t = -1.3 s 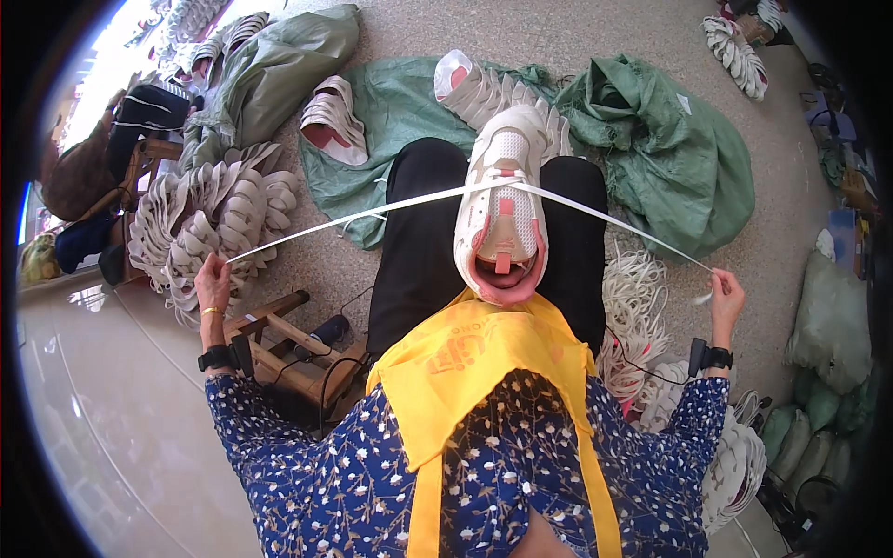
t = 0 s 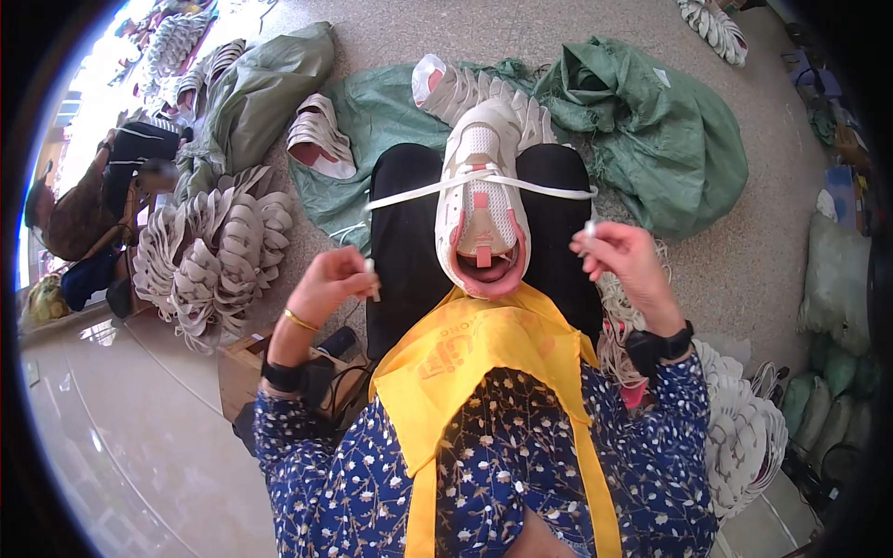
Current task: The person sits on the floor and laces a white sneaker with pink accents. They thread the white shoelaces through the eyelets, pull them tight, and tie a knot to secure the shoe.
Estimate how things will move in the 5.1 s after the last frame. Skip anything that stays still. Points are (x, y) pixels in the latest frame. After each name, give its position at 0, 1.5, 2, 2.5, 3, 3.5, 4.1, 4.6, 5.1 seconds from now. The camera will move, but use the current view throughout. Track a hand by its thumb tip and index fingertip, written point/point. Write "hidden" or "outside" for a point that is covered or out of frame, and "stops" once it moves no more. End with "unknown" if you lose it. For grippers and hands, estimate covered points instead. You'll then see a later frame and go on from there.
white shoelace: (483, 176) (472, 173) (471, 172) (474, 172) (475, 170) (481, 169) (482, 171) (476, 171) (463, 168)
left hand: (366, 274)/(359, 275) (437, 177)/(426, 179) (443, 179)/(431, 177) (446, 180)/(431, 175) (450, 179)/(441, 175) (483, 195)/(451, 171) (491, 194)/(457, 168) (465, 205)/(451, 171) (453, 199)/(443, 176)
right hand: (588, 238)/(581, 234) (503, 177)/(507, 169) (505, 177)/(508, 169) (506, 172)/(513, 163) (508, 190)/(512, 173) (518, 184)/(518, 174) (520, 184)/(511, 170) (507, 181)/(505, 172) (465, 186)/(469, 184)

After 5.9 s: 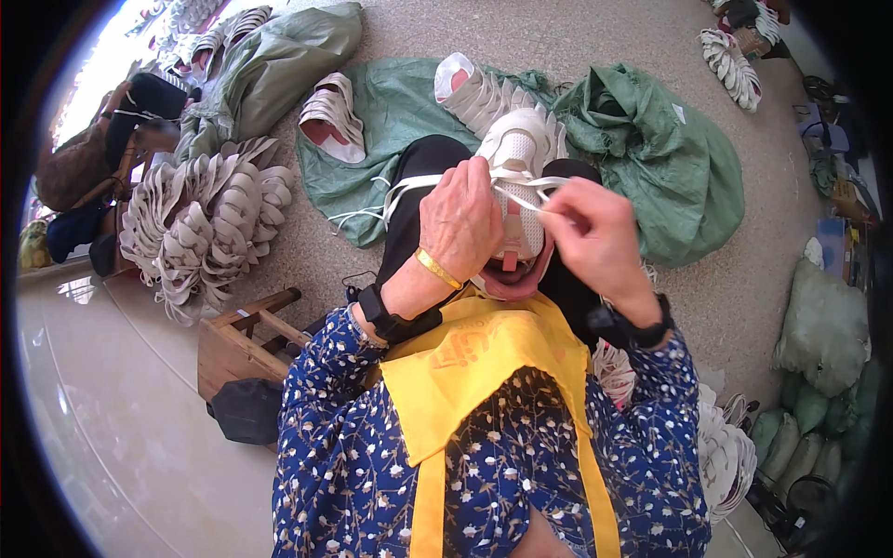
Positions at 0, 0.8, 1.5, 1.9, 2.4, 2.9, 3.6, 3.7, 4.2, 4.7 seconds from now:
white shoelace: (513, 187) (574, 187) (571, 188) (510, 184) (502, 186) (508, 186) (519, 190) stops
left hand: (489, 188)/(482, 185) (488, 180)/(480, 181) (503, 163)/(510, 164) (345, 162)/(356, 197) (330, 183)/(321, 195) (484, 177)/(476, 165) (487, 182)/(493, 174) (489, 186)/(496, 176) (482, 197)/(477, 191) (486, 209)/(472, 194)
right hand: (548, 211)/(555, 215) (785, 118)/(746, 113) (770, 191)/(736, 172) (701, 253)/(697, 267) (689, 274)/(683, 279) (550, 210)/(551, 205) (573, 223)/(580, 229) (585, 229)/(591, 236) (544, 186)/(542, 169) (535, 204)/(545, 187)

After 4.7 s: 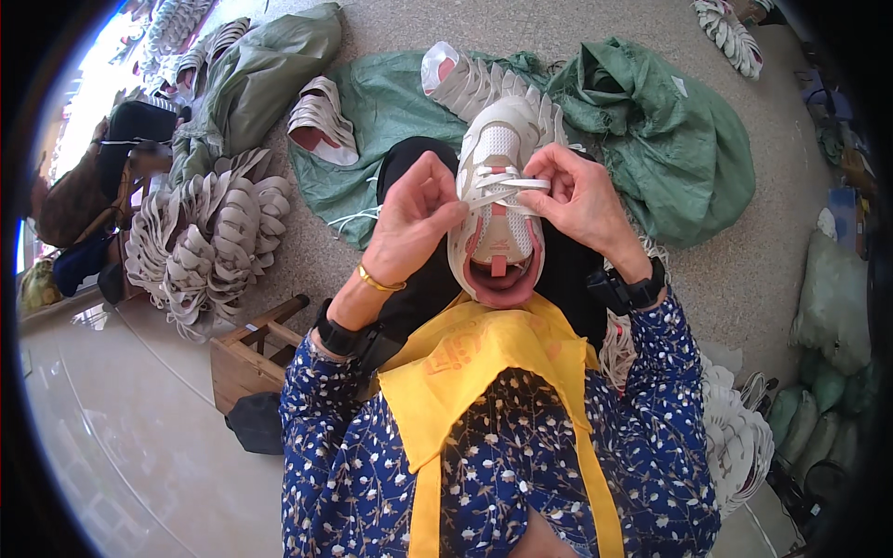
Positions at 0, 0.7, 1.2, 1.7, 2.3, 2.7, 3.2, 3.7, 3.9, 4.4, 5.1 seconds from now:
left hand: (470, 207)/(454, 193) (403, 222)/(387, 226) (389, 198)/(378, 201) (326, 251)/(319, 245) (226, 259)/(220, 264) (213, 257)/(208, 259) (149, 198)/(149, 197) (440, 217)/(430, 219) (448, 184)/(440, 188) (455, 184)/(443, 185) (459, 190)/(442, 193)
right hand: (524, 196)/(533, 177) (528, 203)/(535, 201) (545, 190)/(545, 186) (653, 228)/(654, 222) (708, 251)/(706, 246) (711, 254)/(709, 252) (730, 201)/(725, 196) (548, 214)/(547, 215) (539, 195)/(542, 198) (541, 193)/(541, 192) (537, 187)/(540, 184)

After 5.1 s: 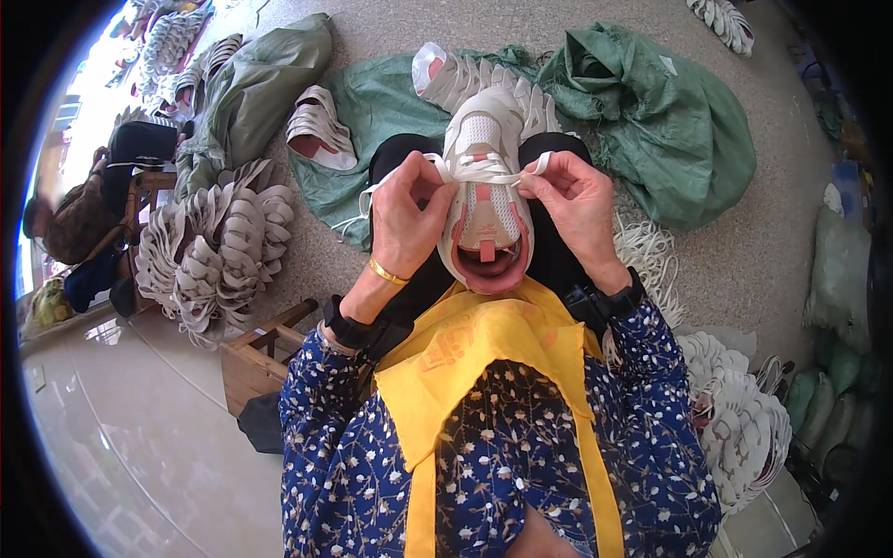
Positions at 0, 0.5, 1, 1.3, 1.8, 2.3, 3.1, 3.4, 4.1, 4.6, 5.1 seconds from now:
white shoelace: (483, 172) (481, 170) (484, 168) (484, 166) (480, 165) (466, 163) (483, 181) (497, 180) (478, 183) stops
left hand: (449, 183)/(432, 187) (450, 185)/(434, 186) (452, 187)/(443, 181) (462, 200)/(450, 186) (454, 212)/(454, 190) (457, 212)/(454, 183) (457, 206)/(449, 192) (499, 183)/(499, 177) (293, 212)/(300, 227) (462, 221)/(437, 200) (459, 207)/(438, 206)
right hand: (528, 174)/(530, 171) (512, 180)/(520, 175) (521, 199)/(523, 179) (527, 190)/(524, 177) (513, 189)/(512, 176) (469, 189)/(470, 180) (535, 218)/(548, 228) (520, 173)/(528, 183) (715, 226)/(720, 241) (711, 257)/(710, 268) (601, 185)/(599, 174)

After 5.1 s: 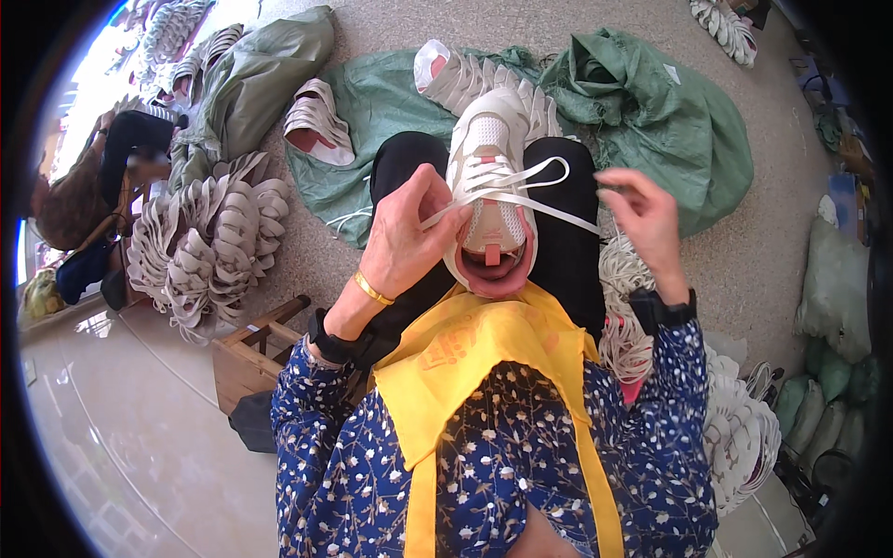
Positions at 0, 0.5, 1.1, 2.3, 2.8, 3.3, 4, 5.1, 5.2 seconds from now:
white shoelace: (490, 184) (493, 188) (488, 190) (504, 203) (479, 188) (477, 176) stops
left hand: (465, 208)/(443, 206) (465, 215)/(447, 212) (288, 276)/(264, 271) (497, 194)/(493, 189) (366, 153)/(352, 169) (479, 236)/(485, 220) (470, 206)/(460, 202) (473, 195)/(466, 192) (470, 196)/(464, 195)
right hand: (604, 192)/(603, 181) (527, 183)/(531, 177) (519, 194)/(518, 174) (552, 239)/(547, 242) (583, 252)/(579, 252) (501, 239)/(500, 236) (500, 252)/(500, 242) (510, 238)/(513, 235) (510, 238)/(514, 233)

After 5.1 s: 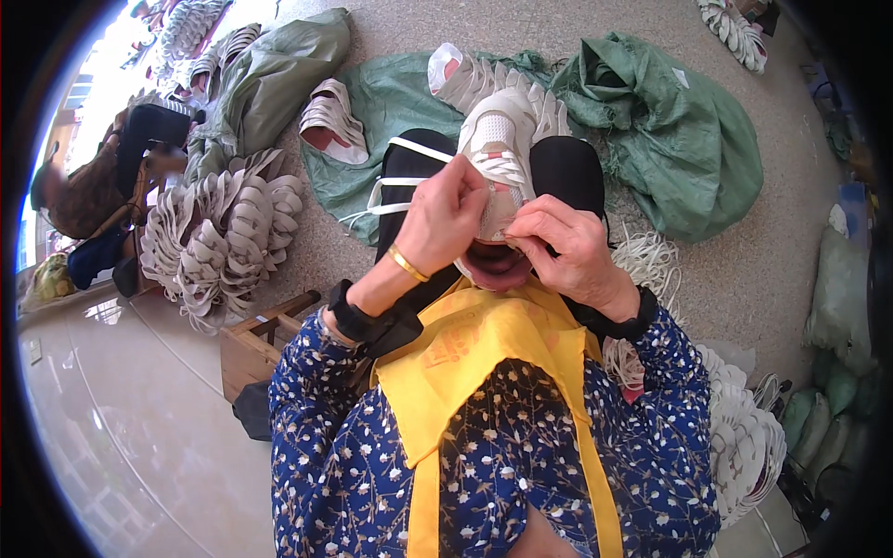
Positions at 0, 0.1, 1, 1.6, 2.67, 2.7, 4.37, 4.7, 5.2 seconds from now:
white shoelace: (491, 170) (491, 170) (498, 167) (500, 165) (498, 163) (499, 163) (515, 180) (505, 179) (497, 178)
left hand: (481, 193)/(474, 190) (478, 194)/(472, 193) (486, 183)/(484, 177) (489, 187)/(490, 182) (489, 186)/(487, 185) (489, 186)/(487, 186) (451, 176)/(454, 159) (456, 174)/(461, 159) (428, 171)/(428, 159)
right hand: (515, 235)/(518, 232) (515, 235)/(519, 230) (518, 231)/(520, 226) (520, 230)/(525, 226) (522, 228)/(529, 214) (522, 228)/(528, 211) (736, 211)/(738, 212) (740, 215)/(742, 212) (557, 180)/(548, 166)

